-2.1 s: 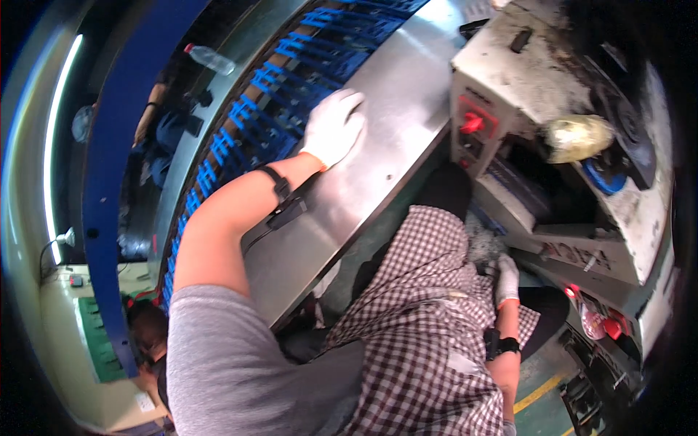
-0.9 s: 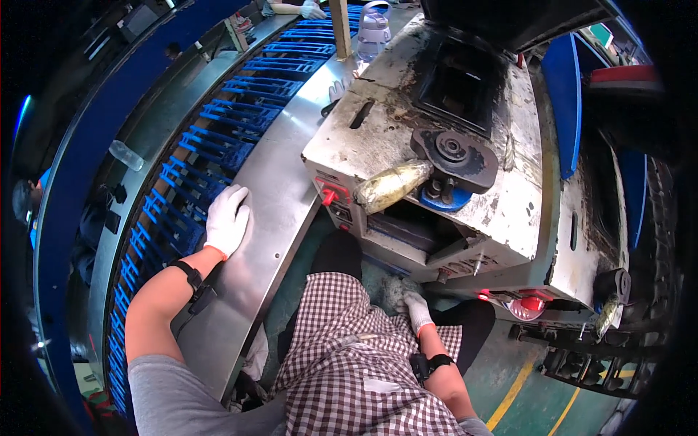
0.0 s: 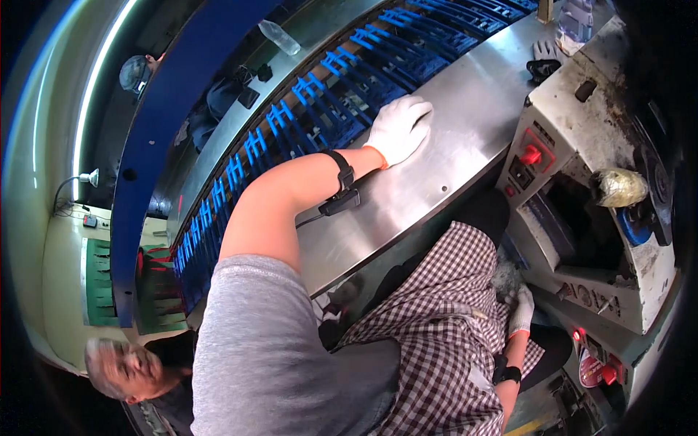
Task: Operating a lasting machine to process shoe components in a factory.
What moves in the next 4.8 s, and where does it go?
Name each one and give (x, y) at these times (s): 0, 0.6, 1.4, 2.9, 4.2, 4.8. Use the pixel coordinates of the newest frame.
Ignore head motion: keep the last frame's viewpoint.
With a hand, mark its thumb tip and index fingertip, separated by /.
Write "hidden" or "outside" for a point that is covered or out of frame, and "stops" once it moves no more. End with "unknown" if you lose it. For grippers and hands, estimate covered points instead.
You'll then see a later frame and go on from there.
left hand: (425, 124)/(428, 111) (426, 125)/(430, 112) (426, 125)/(430, 111) (424, 118)/(426, 107) (428, 99)/(424, 88) (426, 96)/(423, 86)

